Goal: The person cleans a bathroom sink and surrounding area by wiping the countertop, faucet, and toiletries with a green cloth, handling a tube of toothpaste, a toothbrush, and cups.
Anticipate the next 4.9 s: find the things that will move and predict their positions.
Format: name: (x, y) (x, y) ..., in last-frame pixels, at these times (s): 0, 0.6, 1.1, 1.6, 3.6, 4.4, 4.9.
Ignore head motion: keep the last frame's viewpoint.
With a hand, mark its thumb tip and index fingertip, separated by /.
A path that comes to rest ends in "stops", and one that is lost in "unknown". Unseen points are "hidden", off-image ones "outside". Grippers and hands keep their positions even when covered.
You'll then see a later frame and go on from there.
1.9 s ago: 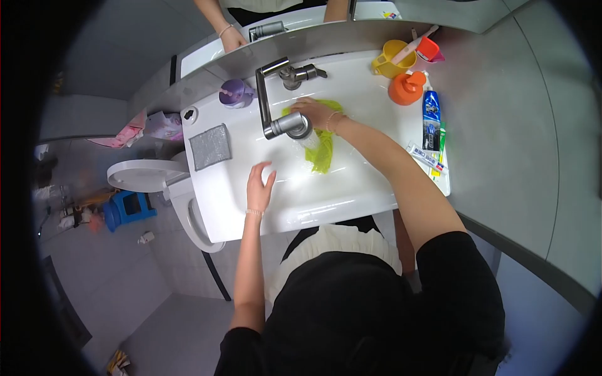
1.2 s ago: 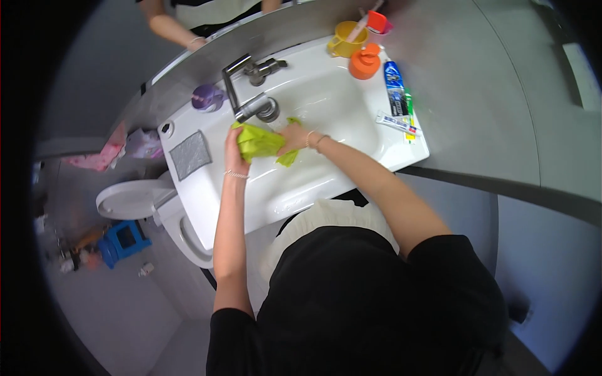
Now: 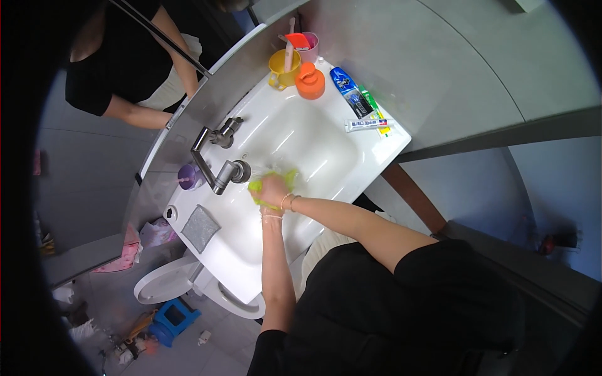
lime green cloth: (267, 186) (265, 189) (271, 183) (260, 186) (282, 187) (271, 188) (265, 172)
left hand: (252, 182)/(265, 173) (245, 187)/(263, 175) (254, 178)/(265, 171) (224, 208)/(221, 211) (269, 180)/(275, 173) (263, 193)/(255, 184) (246, 188)/(270, 181)
right hand: (251, 193)/(262, 189) (247, 215)/(253, 203) (258, 167)/(266, 165) (269, 175)/(265, 159) (294, 190)/(287, 186) (291, 181)/(278, 157) (261, 173)/(257, 167)

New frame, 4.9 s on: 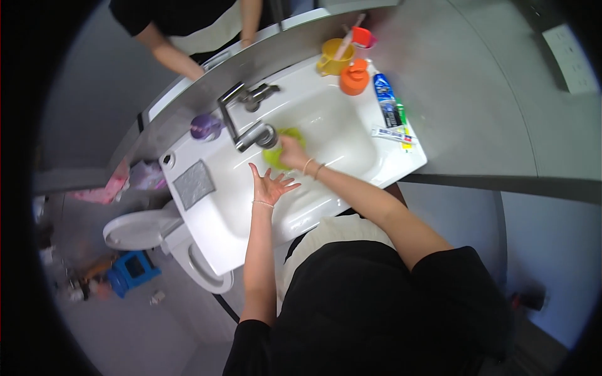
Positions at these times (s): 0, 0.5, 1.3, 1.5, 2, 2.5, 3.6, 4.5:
lime green cloth: (278, 150) (269, 177) (275, 171) (286, 160) (285, 152) (285, 146) (272, 182) (274, 198)
orange soap pump bottle: (355, 78) (355, 78) (355, 78) (355, 78) (355, 78) (355, 78) (355, 78) (188, 181)
left hand: (256, 161)/(280, 161) (271, 161)/(284, 156) (273, 149)/(283, 141) (286, 149)/(292, 141) (269, 170)/(263, 170) (287, 161)/(270, 146) (271, 189)/(261, 184) (275, 203)/(264, 196)
right hand: (275, 151)/(272, 144) (270, 169)/(269, 164) (269, 171)/(269, 164) (282, 140)/(282, 139) (302, 128)/(294, 123) (286, 131)/(277, 124) (361, 59)/(373, 59) (203, 183)/(191, 173)

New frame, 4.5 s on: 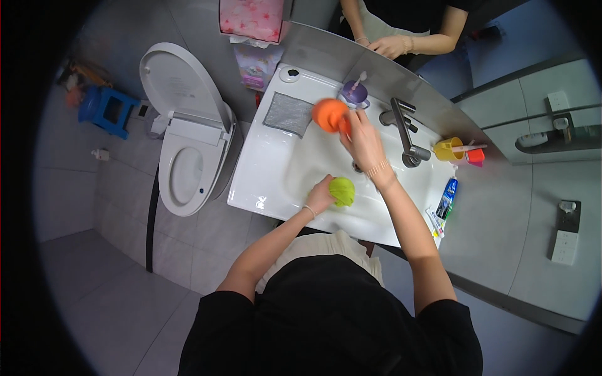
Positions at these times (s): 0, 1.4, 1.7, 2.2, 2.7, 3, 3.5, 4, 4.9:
lime green cloth: (341, 191) (324, 194) (316, 168) (319, 178) (337, 177) (365, 172) (324, 175) (320, 180) (320, 180)
gray scouring pad: (288, 114) (339, 150) (380, 186) (372, 183) (372, 183) (372, 183) (346, 166) (353, 166) (366, 166)
orange soap pump bottle: (330, 115) (315, 79) stops
left hand: (338, 195)/(335, 181) (320, 198)/(316, 184) (304, 170)/(301, 146) (302, 186)/(303, 160) (321, 187)/(323, 161) (354, 172)/(352, 153) (323, 179)/(323, 166) (366, 156)/(371, 160) (357, 151)/(363, 152)
right hand: (344, 132)/(349, 117) (344, 149)/(345, 152) (386, 187)/(386, 188) (406, 141)/(412, 140) (407, 126)/(408, 125) (389, 158)/(385, 158) (350, 176)/(356, 171) (368, 154)/(367, 158) (368, 159)/(366, 157)

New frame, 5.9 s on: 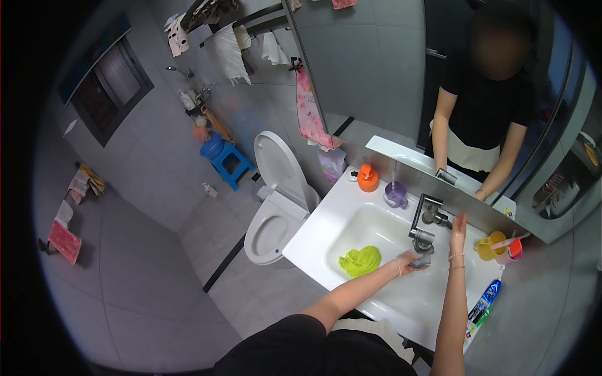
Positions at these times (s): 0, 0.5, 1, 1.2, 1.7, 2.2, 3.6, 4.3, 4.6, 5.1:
gray scouring pad: (421, 260) (406, 258) (420, 267) (418, 269) (412, 274) (417, 282) stops
left hand: (422, 254)/(425, 253) (411, 252)/(417, 252) (423, 268)/(417, 257) (422, 273)/(418, 257) (422, 275)/(420, 256) (410, 284)/(417, 274) (410, 281)/(423, 271) (421, 290)/(414, 291) (423, 288)/(414, 291) (401, 288)/(392, 275)
right hand: (454, 223)/(457, 216) (459, 222)/(467, 217) (443, 231)/(446, 224) (427, 256)/(418, 253) (408, 286)/(410, 278) (411, 290)/(413, 288) (414, 287)/(418, 287) (423, 280)/(426, 278) (423, 278)/(426, 276) (426, 285)/(429, 282)

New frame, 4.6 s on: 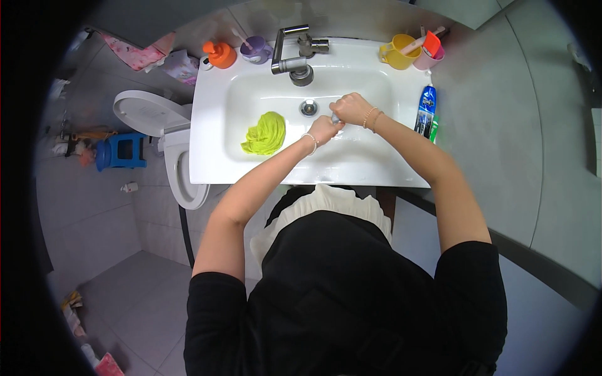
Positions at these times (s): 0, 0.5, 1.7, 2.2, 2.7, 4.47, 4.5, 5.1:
gray scouring pad: (336, 118) (338, 120) (150, 241) (108, 232) (106, 196) hidden hidden hidden
left hand: (344, 124)/(336, 132) (319, 136)/(305, 129) (149, 253)/(151, 246) (129, 238)/(129, 234) (98, 195)/(100, 193) (104, 204)/(104, 201) (105, 204)/(105, 202) (110, 202)/(110, 198)
right hand: (338, 114)/(340, 111) (347, 120)/(350, 116) (148, 233)/(147, 231) (107, 231)/(109, 225) (109, 193)/(112, 192) unknown

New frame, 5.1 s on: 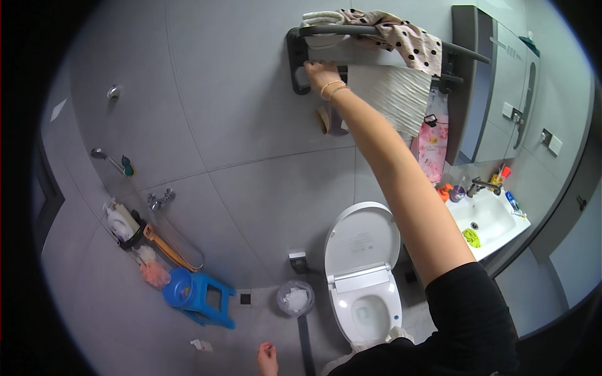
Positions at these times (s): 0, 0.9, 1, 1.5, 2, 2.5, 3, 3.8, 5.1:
lime green cloth: (471, 239) (471, 239) (471, 239) (471, 239) (468, 240) (484, 213) (484, 220) (485, 225) (490, 222)
left hand: (274, 349)/(270, 345) (386, 318)/(384, 314) (417, 309)/(415, 305) (476, 255)/(471, 254) (467, 241)/(464, 241) (486, 196)/(485, 200) (483, 226)/(471, 227) (472, 214)/(473, 223) (472, 211)/(474, 215)
right hand: (314, 75)/(308, 67) (446, 320)/(452, 311) (464, 317)/(469, 309) (497, 290)/(500, 285) (498, 250)/(498, 246) (480, 224)/(476, 218) (488, 222)/(482, 216) (487, 227)/(483, 231) (494, 218)/(492, 226)

